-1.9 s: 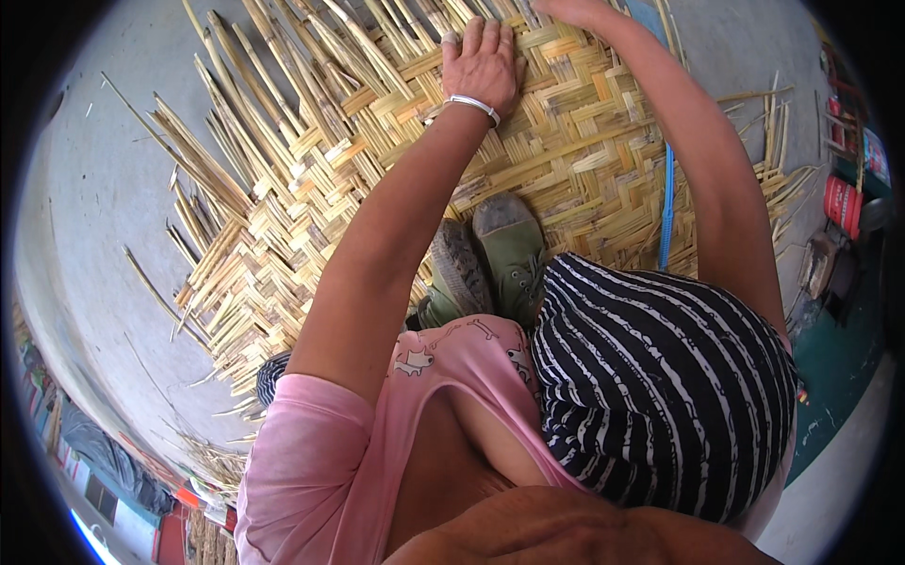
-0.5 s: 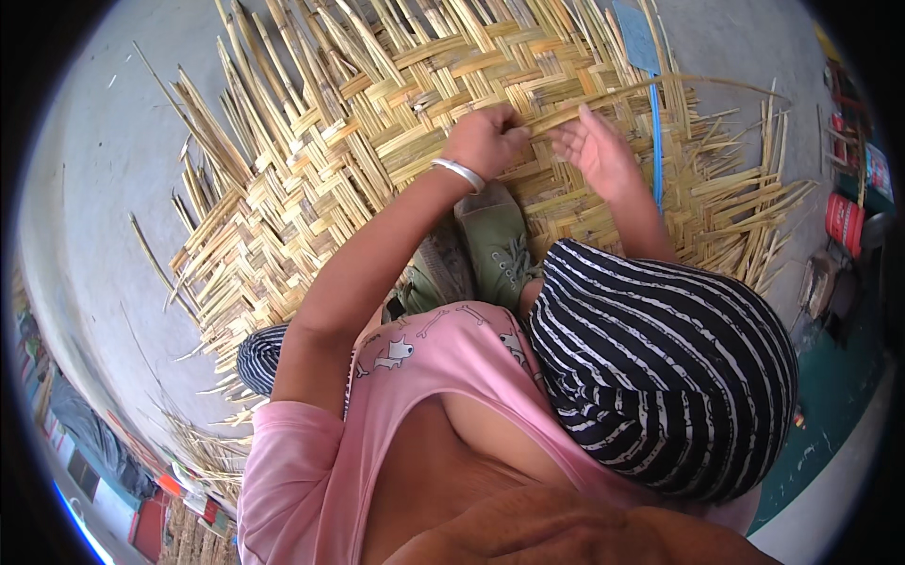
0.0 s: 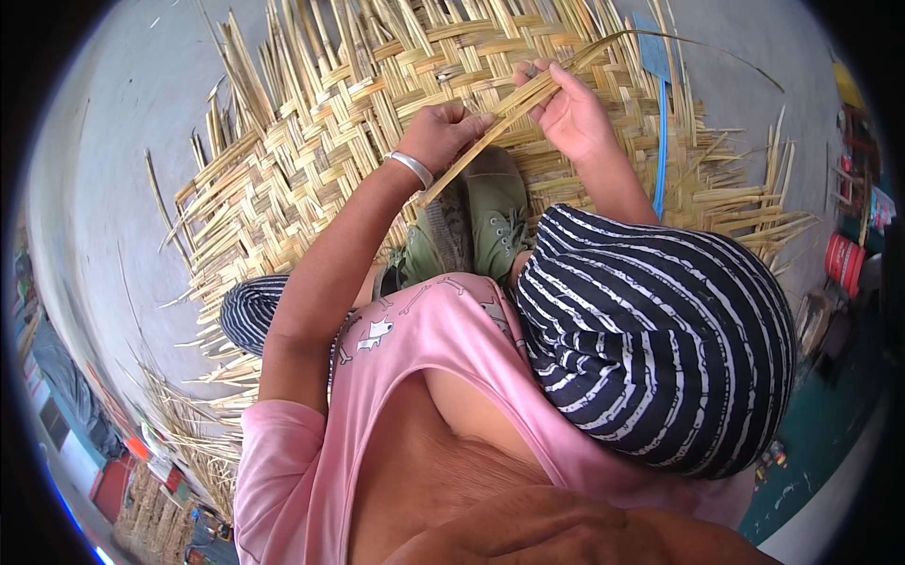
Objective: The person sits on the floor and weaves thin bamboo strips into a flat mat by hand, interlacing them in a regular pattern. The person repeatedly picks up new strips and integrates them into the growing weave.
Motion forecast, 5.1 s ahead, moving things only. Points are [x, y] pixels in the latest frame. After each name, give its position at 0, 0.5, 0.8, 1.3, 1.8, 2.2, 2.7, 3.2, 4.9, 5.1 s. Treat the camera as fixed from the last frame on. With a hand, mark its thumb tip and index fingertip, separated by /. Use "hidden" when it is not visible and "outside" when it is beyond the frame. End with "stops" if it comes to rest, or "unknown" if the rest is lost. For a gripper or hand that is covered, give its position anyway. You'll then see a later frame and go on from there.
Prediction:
long thin bamboo strip: [563, 69] [398, 85] [286, 123] [368, 97] [233, 185] [213, 151] [228, 165] hidden hidden hidden
left hand: [491, 116]/[480, 132] [522, 189]/[535, 161] [412, 85]/[382, 53] [369, 100]/[355, 107] [339, 28]/[332, 31] [366, 1]/outside outside outside outside outside

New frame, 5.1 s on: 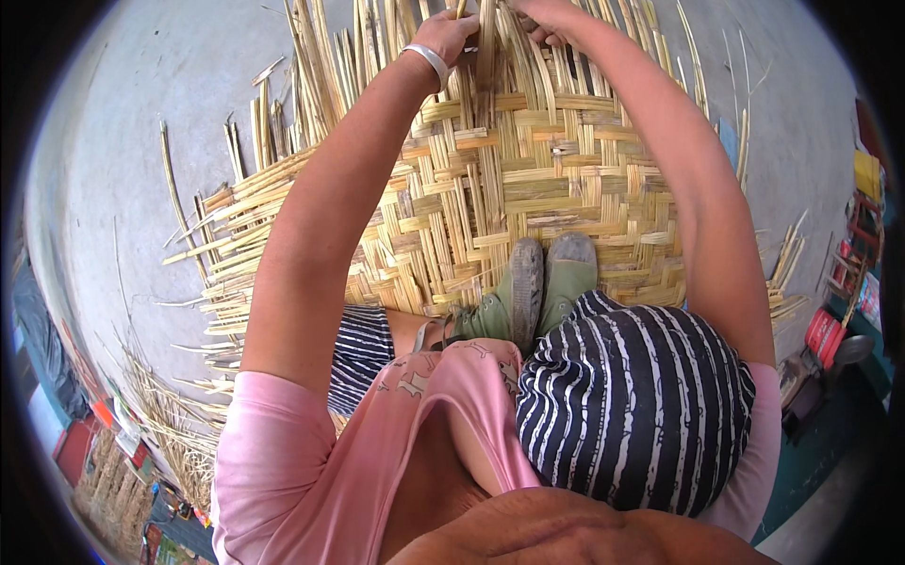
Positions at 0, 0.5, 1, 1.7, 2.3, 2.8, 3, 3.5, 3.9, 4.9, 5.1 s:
long thin bamboo strip: hidden hidden [422, 107] [464, 94] [441, 107] stops
left hand: [478, 19]/[483, 20] [461, 20]/[481, 32] [502, 43]/[515, 53] [461, 95]/[444, 106] [429, 107]/[418, 107] [555, 97]/[544, 75] [565, 90]/[548, 89] [554, 75]/[539, 80] [554, 76]/[539, 79] [547, 73]/[538, 79] [543, 74]/[534, 76]
right hand: [512, 6]/[520, 24] outside outside [571, 75]/[573, 77] [572, 82]/[576, 86] [623, 86]/[599, 89] [631, 72]/[605, 79] [605, 74]/[615, 75] [606, 76]/[611, 72] [582, 59]/[588, 57] [579, 65]/[581, 64]

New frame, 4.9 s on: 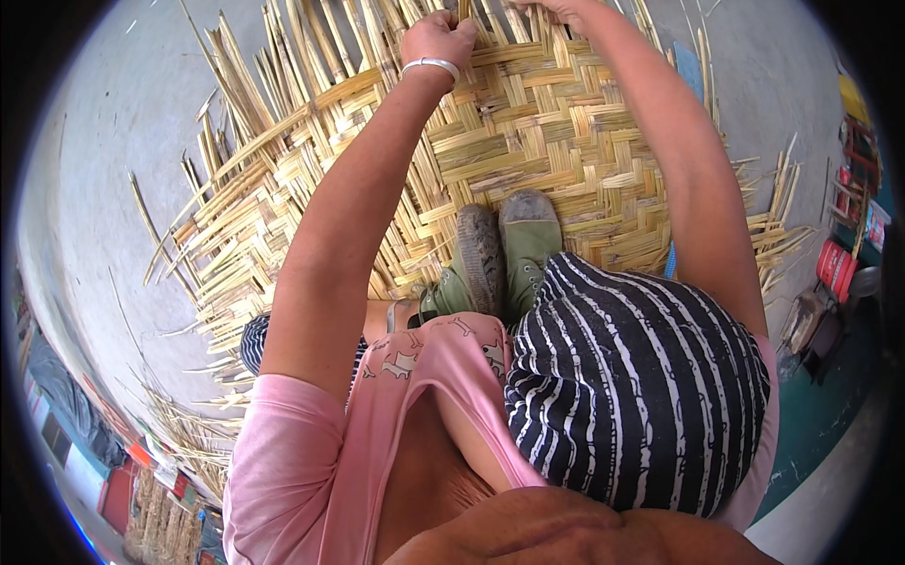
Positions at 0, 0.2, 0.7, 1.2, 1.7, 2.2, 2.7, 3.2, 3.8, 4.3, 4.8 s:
long thin bamboo strip: [361, 82] [362, 81] [358, 83] [362, 81] [364, 81] [362, 82] [406, 81] [402, 84] [410, 84] [346, 96] [261, 133]
left hand: [469, 23]/[461, 30] [466, 25]/[457, 28] [487, 31]/[472, 33] [466, 29]/[463, 25] [475, 70]/[476, 62] [535, 38]/[537, 24] [574, 29]/[559, 25] [553, 15]/[541, 10] [560, 30]/[552, 26] [357, 94]/[356, 92] [254, 128]/[258, 127]
right hand: outside [507, 6]/[510, 4] outside [546, 7]/[541, 2] [561, 35]/[562, 24] [617, 19]/[604, 18] outside outside outside [578, 9]/outside [481, 5]/outside

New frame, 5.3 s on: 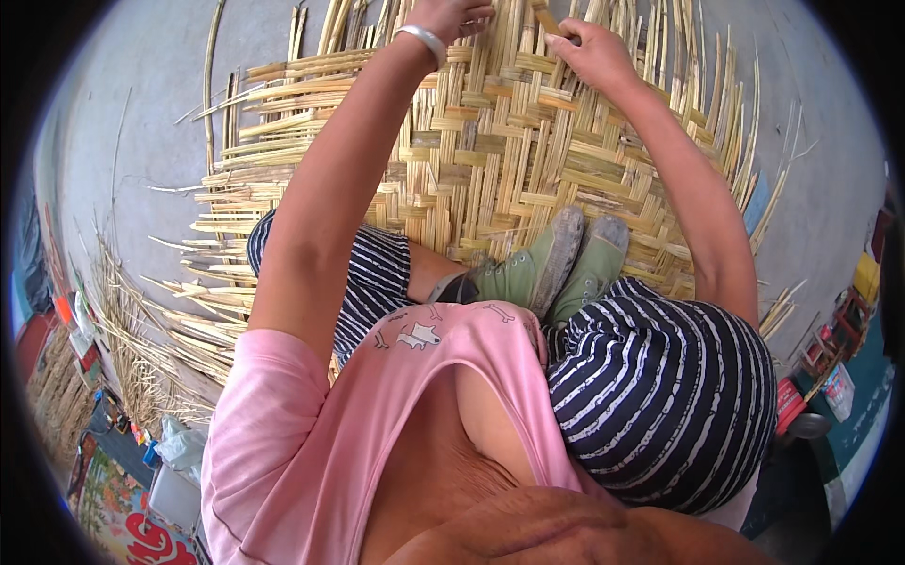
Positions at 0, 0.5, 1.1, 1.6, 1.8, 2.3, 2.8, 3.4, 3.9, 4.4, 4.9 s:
long thin bamboo strip: [542, 11] [587, 33] [573, 27] [543, 27] [536, 27] [517, 28] [498, 29] [341, 30] [464, 11] [507, 16] [517, 17]
left hand: outside [524, 5]/outside [547, 23]/[530, 25] [538, 15]/[535, 7] [516, 14]/outside [502, 18]/[497, 16] [519, 45]/[517, 41] [382, 10]/[382, 7] [451, 21]/[449, 13] [457, 20]/[456, 11] [491, 28]/[468, 24]
right hand: [554, 45]/[565, 48] [576, 47]/[579, 50] [569, 42]/[574, 38] [557, 47]/[555, 39] [561, 47]/[557, 39] [583, 76]/[576, 51] [575, 86]/[566, 55] [554, 60]/[543, 38] [498, 37]/[504, 37] [510, 32]/[515, 30] [514, 30]/[528, 34]

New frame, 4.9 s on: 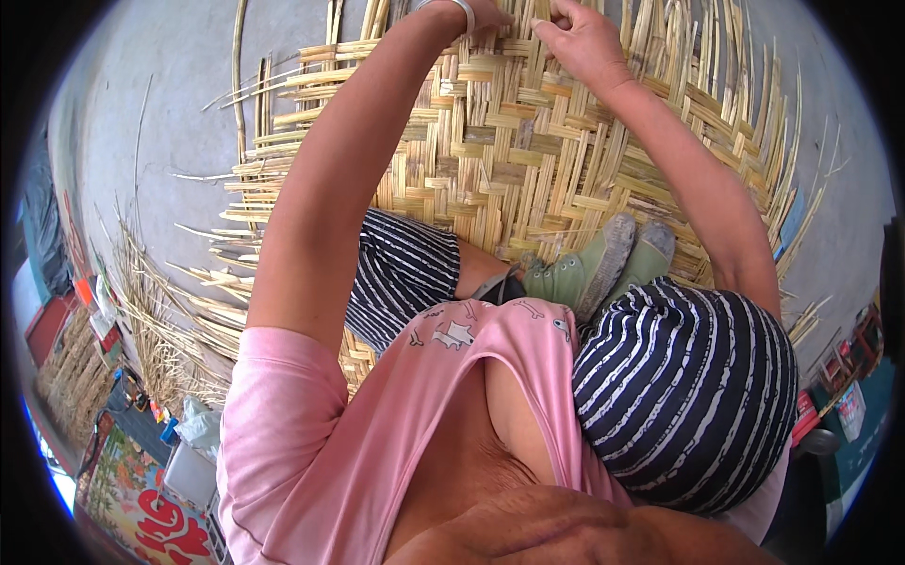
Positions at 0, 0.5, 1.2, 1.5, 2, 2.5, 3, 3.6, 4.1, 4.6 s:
long thin bamboo strip: [542, 8] [539, 13] [512, 18] [400, 8] [368, 44] [436, 43] stops
left hand: [505, 17]/[478, 12] [522, 22]/[512, 22] [505, 20]/[511, 19] [467, 17]/[465, 7] [463, 38]/[466, 34] [520, 75]/[496, 32] [605, 96]/[591, 52] [582, 153]/[573, 100] [550, 238]/[570, 216] [536, 197]/[537, 149]
right hand: [541, 24]/[555, 28] [540, 21]/[551, 24] [526, 43]/[523, 34] [534, 37]/[526, 28] [543, 74]/[533, 62] [556, 136]/[543, 111] [610, 192]/[604, 173] [630, 215]/[628, 198] [629, 211]/[628, 196] [625, 185]/[626, 173]

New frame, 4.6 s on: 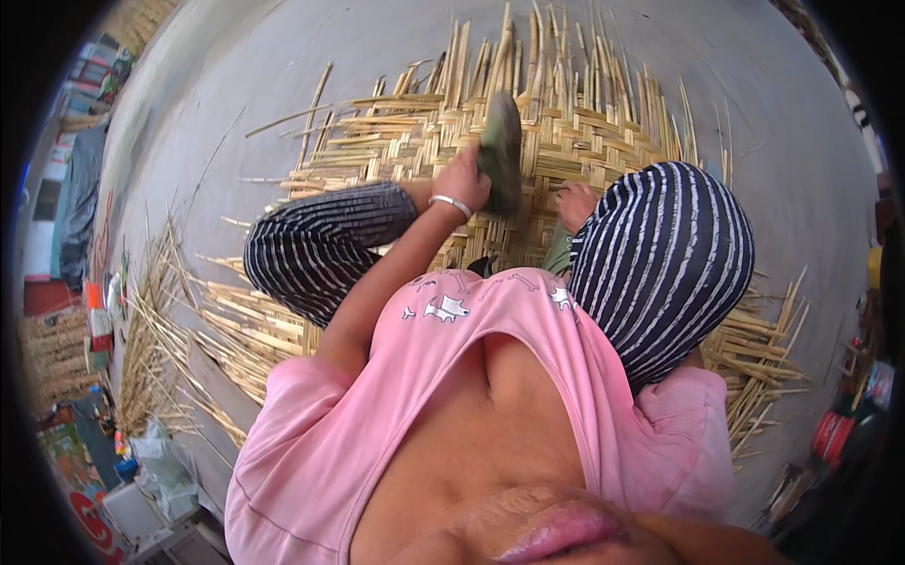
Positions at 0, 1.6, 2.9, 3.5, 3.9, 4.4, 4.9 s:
left hand: [480, 177]/[479, 150] [482, 216]/[476, 200] [555, 159]/[550, 156] [557, 155]/[546, 146] [562, 157]/[555, 150] [565, 160]/[561, 154] [539, 167]/[538, 165]
right hand: [560, 197]/[560, 191] [527, 172]/[525, 178] [573, 139]/[585, 113] [575, 140]/[588, 113] [572, 135]/[590, 112] [567, 131]/[591, 112] [564, 146]/[585, 113]

